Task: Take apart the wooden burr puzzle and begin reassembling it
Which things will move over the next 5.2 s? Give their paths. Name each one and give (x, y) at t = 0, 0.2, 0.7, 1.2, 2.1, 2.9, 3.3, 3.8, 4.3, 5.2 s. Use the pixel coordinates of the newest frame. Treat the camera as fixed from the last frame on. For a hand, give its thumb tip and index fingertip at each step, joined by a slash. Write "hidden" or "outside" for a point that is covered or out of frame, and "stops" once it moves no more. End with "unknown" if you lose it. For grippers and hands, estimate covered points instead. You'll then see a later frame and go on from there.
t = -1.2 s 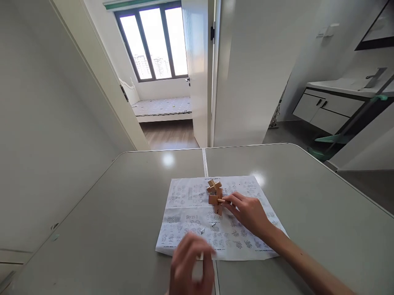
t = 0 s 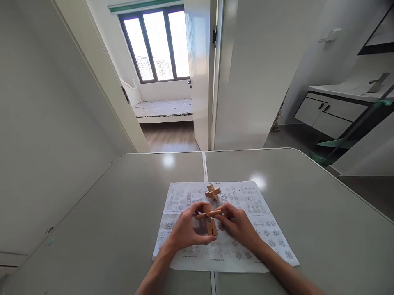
light wooden burr puzzle: (213, 193) (213, 193) (213, 193) (213, 193) (238, 184) (246, 187) stops
flat slotted wooden slat: (209, 214) (203, 209) (214, 219) (209, 218) (212, 210) (212, 219) (199, 200) (212, 207) (209, 203) (204, 203)
flat slotted wooden slat: (208, 212) (203, 205) (215, 213) (210, 210) (209, 207) (219, 215) (222, 216) (208, 215) stops
flat slotted wooden slat: (211, 224) (207, 218) (215, 227) (214, 225) (210, 220) (215, 229) (199, 206) (212, 212) (212, 215) (211, 218)
left hand: (212, 238)/(208, 205) (210, 231)/(202, 200) (217, 238)/(215, 207) (215, 236)/(209, 203) (206, 212)/(205, 210) (210, 221)/(207, 217) (193, 201)/(192, 201) (206, 213)/(204, 210) (202, 208)/(200, 211) (199, 208)/(197, 209)
right hand: (216, 214)/(216, 216) (217, 215)/(214, 206) (215, 227)/(211, 204) (219, 211)/(217, 203) (242, 181)/(241, 183) (217, 222)/(213, 198) (216, 215)/(214, 204) (214, 217)/(212, 225) (214, 221)/(217, 229) (212, 221)/(214, 230)

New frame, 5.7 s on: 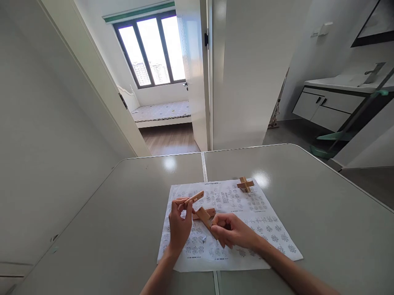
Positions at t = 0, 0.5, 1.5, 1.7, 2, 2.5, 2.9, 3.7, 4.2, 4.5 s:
light wooden burr puzzle: (245, 185) (245, 185) (245, 185) (245, 185) (245, 185) (245, 185) (245, 185) (243, 185) (234, 191) (221, 204)
flat slotted wooden slat: (194, 198) (215, 202) (197, 199) (183, 191) (179, 188) stops
flat slotted wooden slat: (204, 214) (204, 214) (197, 207) (185, 198) (179, 195) stops
flat slotted wooden slat: (207, 220) (208, 224) (194, 218) (183, 206) (180, 206) (174, 206) stops
left hand: (190, 202)/(188, 203) (202, 211)/(202, 212) (204, 213)/(199, 197) (190, 202)/(184, 190) (184, 200)/(180, 187) (202, 201)/(204, 194) (210, 208)/(212, 212) (210, 213)/(213, 216) (210, 213)/(213, 216) (213, 211)/(212, 206)
right hand: (211, 227)/(218, 236) (221, 203)/(218, 206) (223, 207)/(218, 202) (223, 207)/(218, 204) (223, 208)/(219, 208) (223, 206)/(219, 207) (238, 190)/(235, 192) (238, 191)/(239, 181) (232, 197)/(230, 192) (224, 211)/(224, 213)

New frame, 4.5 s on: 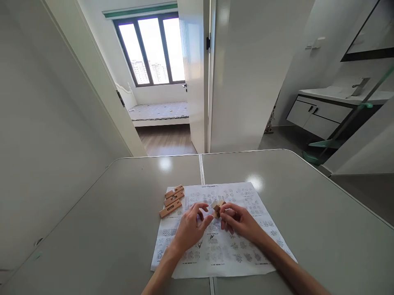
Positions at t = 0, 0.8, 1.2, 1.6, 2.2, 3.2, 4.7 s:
light wooden burr puzzle: (219, 208) (208, 209) (211, 213) (213, 209) (213, 215) (211, 216) (211, 211)
left hand: (211, 215)/(209, 210) (214, 222)/(205, 197) (218, 229)/(208, 198) (215, 221)/(212, 198) (219, 226)/(218, 212) (217, 222)/(218, 215) (213, 218)/(212, 203)
right hand: (222, 215)/(221, 217) (219, 218)/(216, 206) (221, 212)/(217, 207) (220, 217)/(215, 209) (219, 214)/(218, 215) (218, 216)/(225, 227) (217, 217)/(224, 226)

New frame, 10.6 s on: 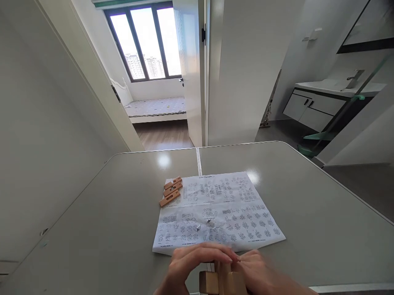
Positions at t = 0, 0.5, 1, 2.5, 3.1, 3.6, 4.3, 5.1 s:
light wooden burr puzzle: (222, 280) (222, 283) (220, 274) (215, 262) (223, 275) (222, 273) (221, 273) (221, 284)
right hand: (226, 291)/(229, 288) outside/(220, 287) (226, 287)/(229, 289) (227, 276)/(230, 284) (229, 293)/outside (229, 286)/outside (223, 281)/(227, 293) outside

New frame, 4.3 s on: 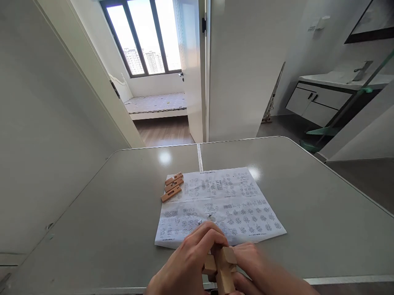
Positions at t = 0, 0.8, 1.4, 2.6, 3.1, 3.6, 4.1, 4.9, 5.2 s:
light wooden burr puzzle: (222, 265) (222, 276) (232, 273) (234, 289) (235, 278) (222, 242) (211, 238) (198, 245) (198, 238)
notched light wooden block: hidden hidden (230, 266) (230, 281) (208, 278) (174, 207) (171, 210) stops
left hand: outside/(228, 258) outside/(223, 281) outside/(239, 244) outside/(241, 261) outside/(224, 253) (182, 210)/(170, 202) (183, 224)/(189, 227) (195, 253)/(197, 270) (195, 244)/(194, 263)
right hand: (223, 272)/(227, 284) outside (228, 281)/(220, 289) outside/(211, 288) (230, 282)/(222, 281) (226, 251)/(231, 263) (215, 247)/(223, 271) (203, 254)/(207, 278) (199, 251)/(201, 264)

